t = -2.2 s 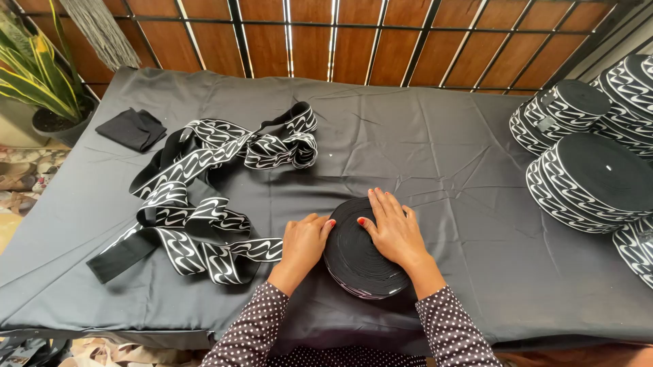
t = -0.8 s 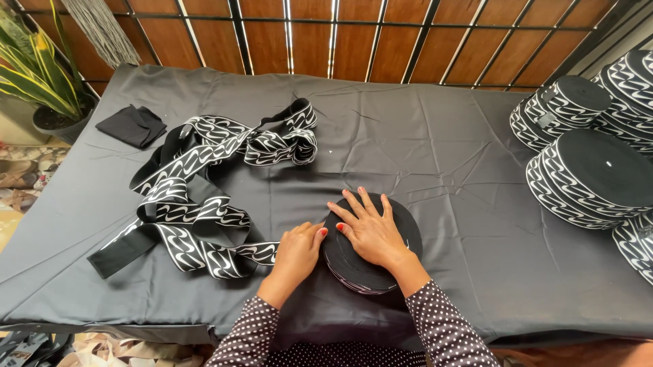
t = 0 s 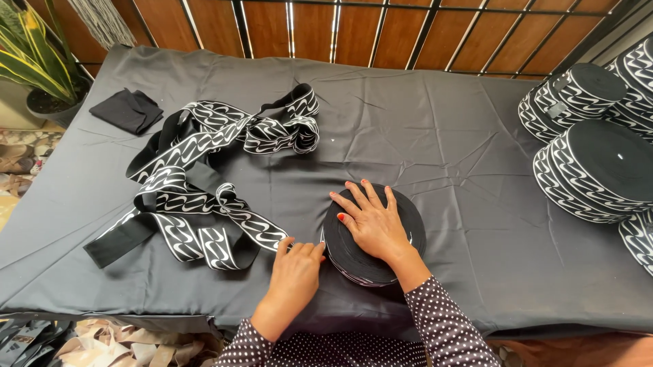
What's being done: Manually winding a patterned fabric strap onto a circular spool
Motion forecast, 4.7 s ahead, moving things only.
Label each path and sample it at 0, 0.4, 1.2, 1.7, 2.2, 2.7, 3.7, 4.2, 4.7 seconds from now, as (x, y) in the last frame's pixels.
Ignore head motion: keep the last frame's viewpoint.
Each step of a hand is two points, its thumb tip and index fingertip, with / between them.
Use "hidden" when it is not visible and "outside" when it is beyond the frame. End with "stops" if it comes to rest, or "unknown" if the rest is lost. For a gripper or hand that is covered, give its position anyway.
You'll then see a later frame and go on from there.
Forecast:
left hand: (323, 257)/(322, 246) (356, 275)/(322, 244) (342, 259)/(329, 225) (326, 228)/(326, 210) (342, 264)/(327, 215) (340, 257)/(325, 222) (345, 275)/(322, 239) (339, 255)/(327, 223) (349, 231)/(353, 201)
right hand: (340, 215)/(332, 193) (340, 215)/(332, 194) (368, 211)/(369, 186) (372, 203)/(390, 190) (372, 205)/(391, 174) (344, 225)/(346, 193) (345, 222)/(347, 191) (371, 212)/(368, 190) (388, 211)/(400, 187)

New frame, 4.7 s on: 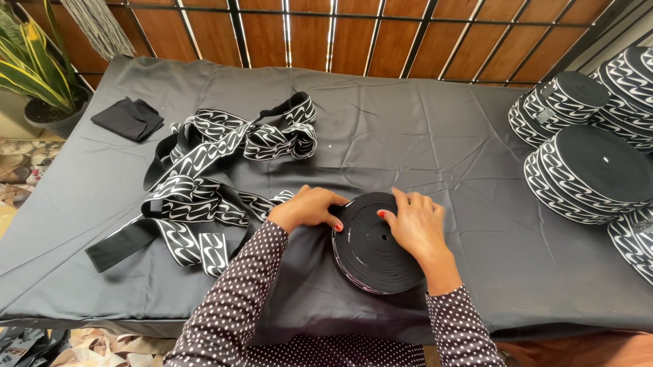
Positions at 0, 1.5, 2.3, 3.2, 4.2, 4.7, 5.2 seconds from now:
loose black-and-white patterned strap: (202, 185) (215, 173) (213, 181) (257, 103) (194, 166) stops
left hand: (346, 233)/(350, 204) (162, 135)/(169, 138) (201, 162)/(168, 123) (176, 15)/outside (289, 189)/(301, 167) (317, 215)/(316, 210) (325, 239)/(321, 240)
right hand: (384, 214)/(396, 191) (351, 218)/(353, 199) stops

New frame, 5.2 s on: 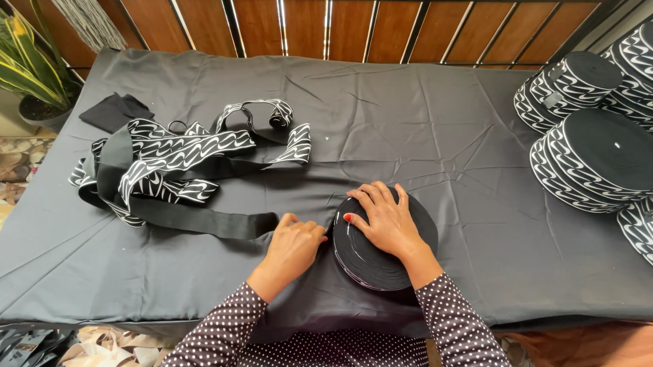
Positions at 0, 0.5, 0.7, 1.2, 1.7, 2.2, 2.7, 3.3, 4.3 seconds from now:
left hand: (322, 236)/(318, 237) (355, 274)/(331, 255) (360, 271)/(332, 253) (346, 251)/(334, 225) (336, 211)/(332, 206) (332, 212)/(332, 211) (325, 211)/(327, 213) (306, 237)/(311, 229) (337, 251)/(325, 232)
right hand: (346, 215)/(349, 196) (348, 215)/(350, 192) (347, 216)/(351, 191) (385, 207)/(389, 186) (391, 219)/(412, 190) (352, 220)/(355, 186) (338, 225)/(336, 197) (339, 222)/(337, 195) (344, 214)/(345, 188)

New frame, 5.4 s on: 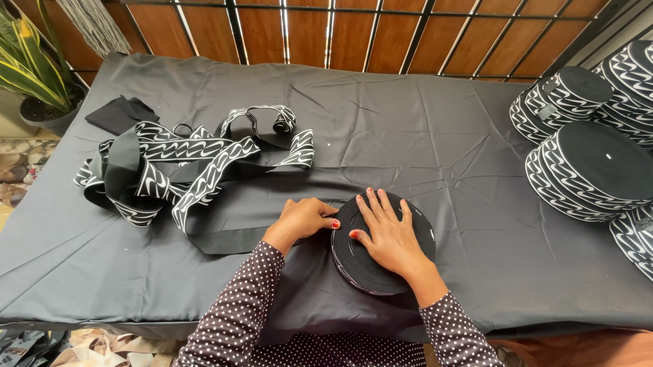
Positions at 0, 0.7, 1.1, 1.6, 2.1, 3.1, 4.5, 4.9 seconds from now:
left hand: (339, 225)/(340, 213) (317, 230)/(322, 229) (322, 242)/(324, 243) (351, 271)/(328, 246) (345, 253)/(329, 234) (328, 215)/(328, 214) (305, 246)/(313, 239) (326, 258)/(319, 237)
right hand: (352, 232)/(358, 199) (342, 240)/(346, 202) (342, 240)/(349, 200) (341, 240)/(349, 200) (375, 223)/(384, 194) (363, 215)/(377, 179) (334, 225)/(336, 197) (334, 225)/(336, 197)

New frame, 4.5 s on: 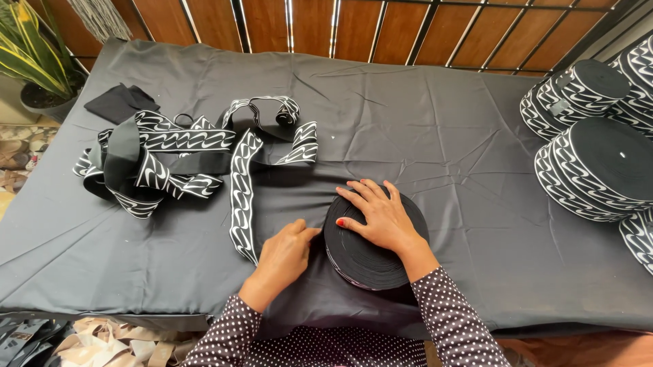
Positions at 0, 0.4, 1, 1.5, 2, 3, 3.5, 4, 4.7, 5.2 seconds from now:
left hand: (307, 241)/(315, 234) (328, 255)/(321, 233) (352, 282)/(325, 223) (345, 263)/(336, 213) (341, 250)/(342, 205) (335, 239)/(335, 217) (339, 260)/(338, 225) stops
right hand: (338, 221)/(340, 193) (337, 221)/(340, 193) (343, 214)/(353, 192) (364, 212)/(380, 192) (374, 220)/(390, 194) (334, 280)/(341, 230) (335, 284)/(345, 228) (347, 316)/(342, 259) (360, 327)/(355, 278) (385, 282)/(389, 245)

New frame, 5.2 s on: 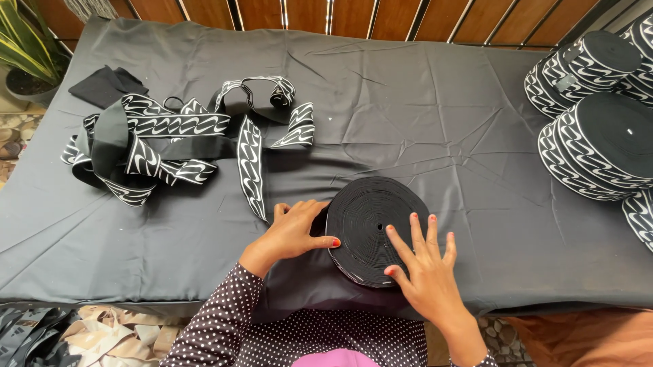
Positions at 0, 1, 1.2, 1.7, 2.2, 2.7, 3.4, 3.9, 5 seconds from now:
loose black-and-white patterned strap: (188, 148) (186, 147) (188, 147) (188, 145) (190, 146) (211, 112) (192, 150) stops
left hand: (339, 242)/(335, 206) (340, 245)/(330, 209) (340, 247)/(329, 205) (248, 187)/(235, 174) (264, 135)/(255, 143) (289, 99)/(293, 42) (239, 214)/(228, 176) (312, 206)/(318, 198) (357, 273)/(325, 258)
right hand: (386, 266)/(390, 229) (344, 217)/(341, 173) (340, 217)/(338, 190) (349, 201)/(354, 182) (347, 200)/(352, 181) (352, 201)/(356, 181) (352, 203)/(355, 185) (350, 203)/(355, 182) (351, 202)/(348, 184)

